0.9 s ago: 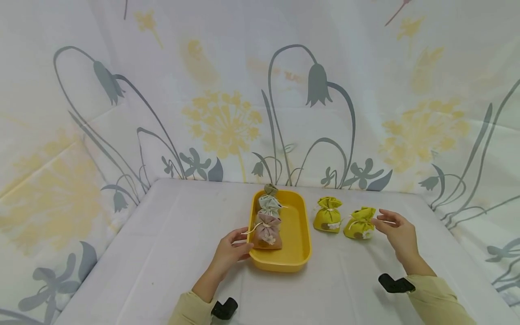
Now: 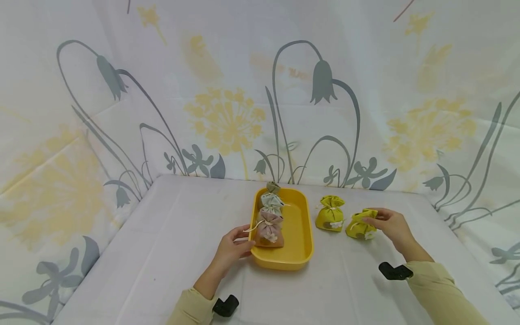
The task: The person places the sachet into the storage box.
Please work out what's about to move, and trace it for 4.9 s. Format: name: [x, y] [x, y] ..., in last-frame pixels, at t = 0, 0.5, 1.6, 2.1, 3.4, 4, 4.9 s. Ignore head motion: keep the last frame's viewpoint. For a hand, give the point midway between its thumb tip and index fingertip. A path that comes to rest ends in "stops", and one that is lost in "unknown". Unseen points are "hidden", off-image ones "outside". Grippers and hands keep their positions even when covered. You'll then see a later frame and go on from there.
yellow-green drawstring sachet: [362, 225] [363, 229] [354, 240] [341, 233] [309, 209] [298, 200] [291, 208]
right hand: [365, 212] [367, 219] [361, 225] [350, 218] [316, 196] [304, 185] [297, 197]

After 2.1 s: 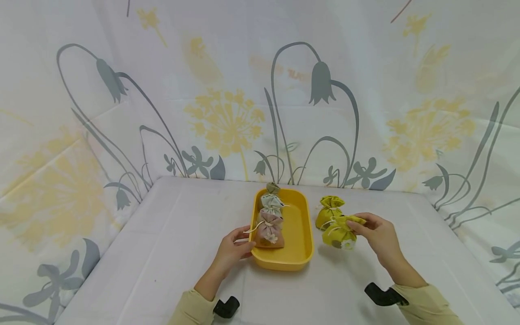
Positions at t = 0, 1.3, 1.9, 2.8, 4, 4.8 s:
yellow-green drawstring sachet: [341, 233] [308, 210] [298, 200] [291, 209] stops
right hand: [349, 218] [316, 196] [304, 186] [296, 198] [311, 201] [327, 220]

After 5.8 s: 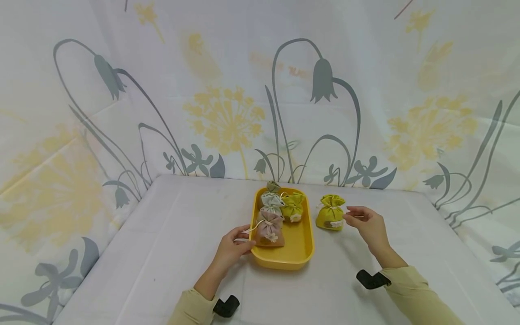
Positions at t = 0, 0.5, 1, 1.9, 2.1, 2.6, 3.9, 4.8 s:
yellow-green drawstring sachet: [330, 213] [330, 213] [330, 214] [330, 217] [328, 216] [329, 208] [298, 209] [294, 223]
right hand: [346, 211] [344, 204] [337, 198] [333, 204] [335, 202] [336, 194] [304, 197] [298, 211]

